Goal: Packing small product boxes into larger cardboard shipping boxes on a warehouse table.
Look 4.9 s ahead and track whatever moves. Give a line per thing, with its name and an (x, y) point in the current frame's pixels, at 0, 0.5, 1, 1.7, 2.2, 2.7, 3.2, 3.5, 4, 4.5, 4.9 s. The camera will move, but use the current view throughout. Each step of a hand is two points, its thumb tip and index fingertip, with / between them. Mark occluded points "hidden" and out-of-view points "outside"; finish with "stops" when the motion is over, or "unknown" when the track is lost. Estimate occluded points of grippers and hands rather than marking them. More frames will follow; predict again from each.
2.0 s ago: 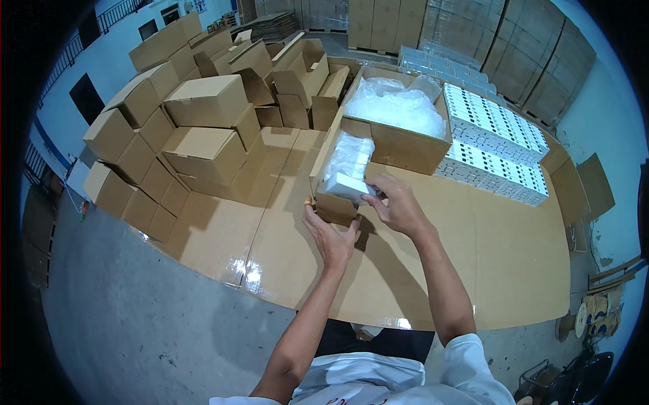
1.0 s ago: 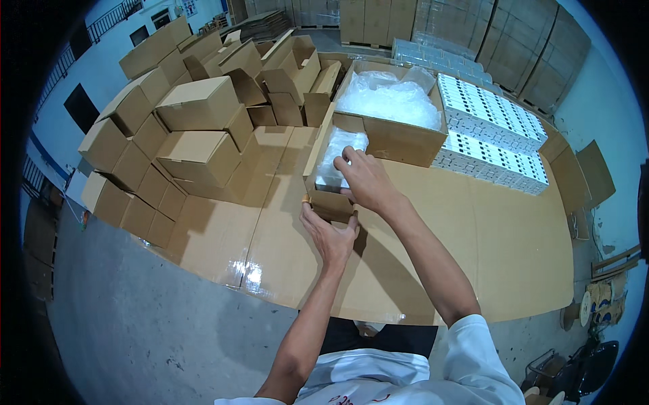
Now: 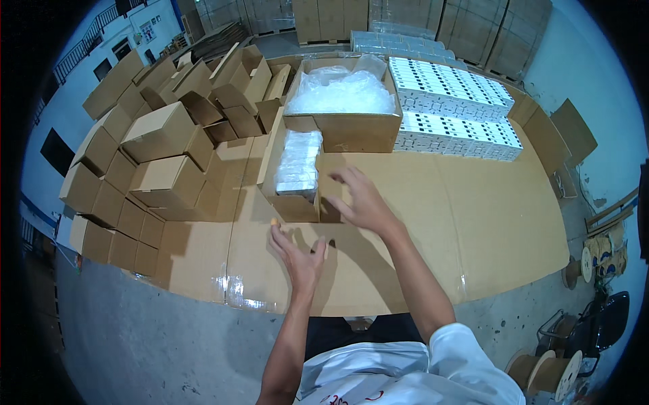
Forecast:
small white product box with logo: hidden hidden (527, 114) (510, 99) (461, 180) (375, 252) (375, 254) (380, 250) stops
clear plastic bag: hidden hidden hidden hidden hidden hidden hidden hidden (326, 66) (321, 41) (366, 267)
left hand: (321, 239)/(275, 222) (357, 276)/(354, 255) (380, 250)/(371, 244) (387, 247)/(385, 232) (403, 225)/(404, 222) (367, 262)/(363, 244) (355, 266)/(345, 240) (328, 146)/(325, 130) (312, 58)/(312, 53) (293, 37)/(289, 27) (319, 264)/(310, 241)
right hand: (330, 198)/(333, 177) (414, 278)/(418, 258) (527, 119)/(529, 109) (518, 101)/(518, 92) (479, 194)/(483, 183) (394, 264)/(406, 253) (388, 268)/(400, 242) (406, 280)/(412, 258) (424, 246)/(427, 234) (424, 274)/(429, 259) (394, 292)/(417, 278)

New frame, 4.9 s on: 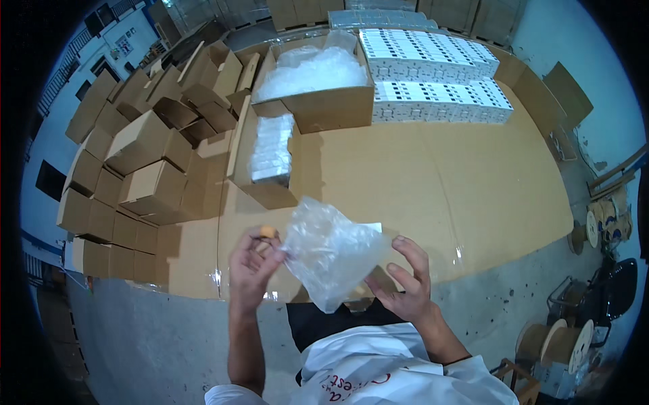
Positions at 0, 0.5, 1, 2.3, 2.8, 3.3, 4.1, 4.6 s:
small white product box with logo: (369, 229) (369, 229) (369, 229) (369, 229) (369, 229) (369, 229) (377, 203) (357, 232)
clear plastic bag: (333, 252) (351, 283) (357, 281) (359, 279) (354, 282) (348, 267) (343, 265) (339, 260)
left hand: (282, 253)/(271, 230) (322, 283)/(320, 271) (338, 280)/(335, 252) (347, 268)/(343, 253) (340, 270)/(338, 261) (349, 280)/(336, 244) (337, 281)/(334, 265) (334, 276)/(329, 257)
right hand: (370, 276)/(388, 262) (378, 287)/(377, 282) (376, 271)/(372, 256) (365, 274)/(364, 265) (370, 277)/(368, 271) (374, 275)/(375, 269) (392, 210)/(400, 200) (374, 228)/(381, 218)

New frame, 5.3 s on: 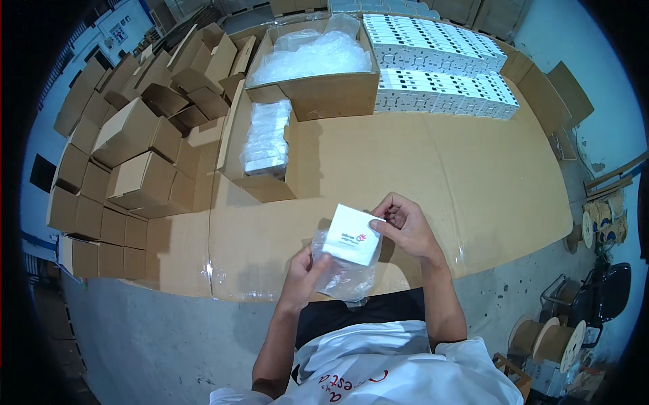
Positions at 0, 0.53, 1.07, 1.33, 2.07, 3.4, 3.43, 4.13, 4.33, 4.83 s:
small white product box with logo: (354, 235) (351, 225) (345, 213) (347, 218) (346, 226) (344, 232) (345, 225) (258, 177) (248, 180) (250, 183)
clear plastic bag: (345, 268) (349, 255) (349, 239) (347, 227) (347, 224) (344, 230) (346, 224) (258, 177) (249, 180) (250, 184)
left hand: (332, 258)/(333, 244) (336, 228)/(342, 225) (317, 210)/(329, 204) (315, 211)/(312, 195) (331, 233)/(322, 211) (286, 229)/(277, 212) (272, 222)/(257, 205) (253, 238)/(248, 228) (266, 243)/(259, 224) (278, 244)/(265, 217)
right hand: (371, 224)/(376, 217) (367, 213)/(368, 201) (371, 207)/(371, 207) (375, 205)/(375, 205) (364, 229)/(362, 212) (353, 234)/(356, 220) (355, 230)/(357, 216) (271, 187)/(268, 169) (260, 188)/(245, 171) (257, 197)/(251, 182)

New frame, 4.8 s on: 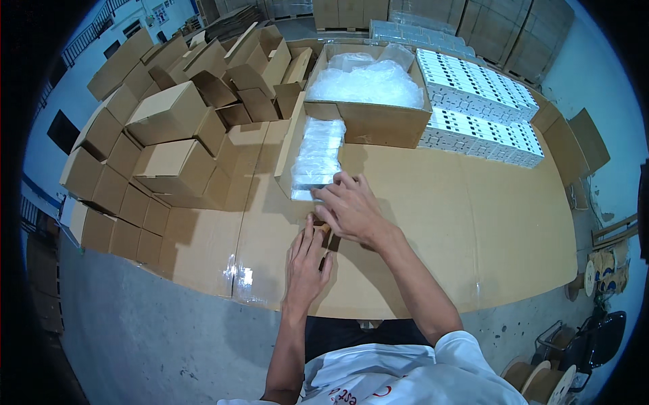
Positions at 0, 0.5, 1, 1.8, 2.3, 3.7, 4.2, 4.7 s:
small white product box with logo: hidden hidden hidden (541, 102) (536, 108) (420, 231) (412, 239) (412, 239)
clear plastic bag: hidden hidden hidden hidden hidden hidden (370, 56) (352, 111)
narrow open cardboard shipping box: (312, 166) (329, 157) (322, 172) stops
left hand: (329, 257)/(322, 229) (348, 253)/(343, 225) (377, 260)/(381, 236) (446, 257)/(443, 236) (426, 240)/(424, 237) (389, 174)/(386, 156) (358, 54)/(360, 49) (332, 98)/(337, 95)
right hand: (322, 208)/(316, 192) (329, 217)/(334, 187) (421, 246)/(424, 217) (545, 108)/(548, 95) (544, 115)/(547, 105) (449, 244)/(463, 215) (459, 241)/(466, 219) (464, 280)/(477, 257)

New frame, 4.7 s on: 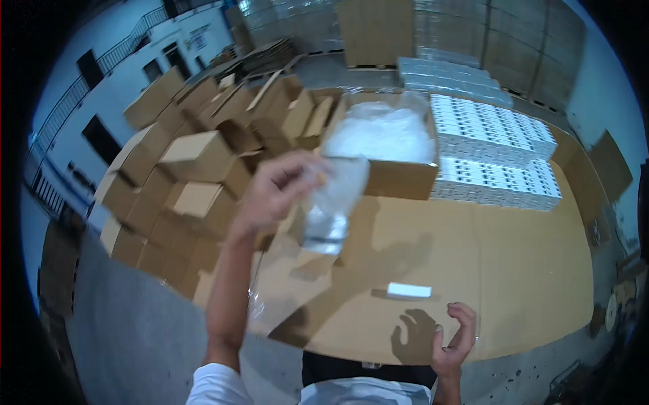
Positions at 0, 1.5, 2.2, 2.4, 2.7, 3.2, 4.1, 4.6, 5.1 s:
small white product box with logo: (410, 291) (410, 291) (410, 291) (410, 291) (410, 291) (410, 291) (424, 279) (409, 307) (394, 318)
clear plastic bag: (336, 189) (376, 353) (381, 342) (378, 344) (381, 340) (383, 338) (390, 326) (387, 325) (385, 330)
left hand: (319, 180)/(325, 174) (366, 336)/(368, 331) (374, 355)/(378, 309) (372, 357)/(379, 315) (372, 356)/(381, 323) (377, 345)/(381, 323) (378, 335)/(383, 316) (379, 330)/(381, 314) (381, 327)/(383, 316)
right hand: (438, 330)/(450, 312) (390, 352)/(394, 347) (390, 358)/(394, 351) (395, 356)/(399, 350) (398, 349)/(402, 342) (399, 341)/(405, 337) (432, 300)/(441, 291) (425, 315)/(434, 307) (410, 317)/(417, 311)

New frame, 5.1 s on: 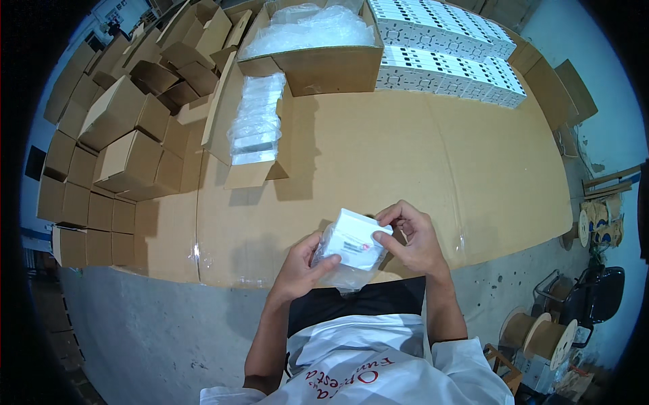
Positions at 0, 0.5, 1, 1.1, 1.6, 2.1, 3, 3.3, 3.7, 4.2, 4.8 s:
small white product box with logo: (356, 241) (349, 235) (347, 242) (348, 242) (341, 249) (342, 249) (338, 264) (334, 266) stops
clear plastic bag: (347, 259) (345, 249) (346, 252) (347, 251) (341, 251) (341, 249) (335, 266) (334, 267) (331, 262) (334, 263) (330, 268)
left hand: (340, 257)/(340, 241) (333, 242)/(334, 230) (313, 238)/(310, 221) (315, 239)/(310, 222) (305, 248)/(294, 235) (303, 248)/(289, 241) (317, 264)/(316, 253) (307, 269)/(306, 257) (304, 264)/(295, 246) (307, 255)/(304, 241) (309, 271)/(304, 253)
right hand: (376, 235)/(382, 225) (380, 238)/(379, 232) (377, 241)/(379, 235) (378, 241)/(381, 235) (375, 253)/(374, 247) (377, 252)/(378, 247) (354, 272)/(352, 262) (355, 273)/(356, 270) (356, 265)/(364, 264) (361, 259)/(370, 260) (348, 278)/(348, 260)

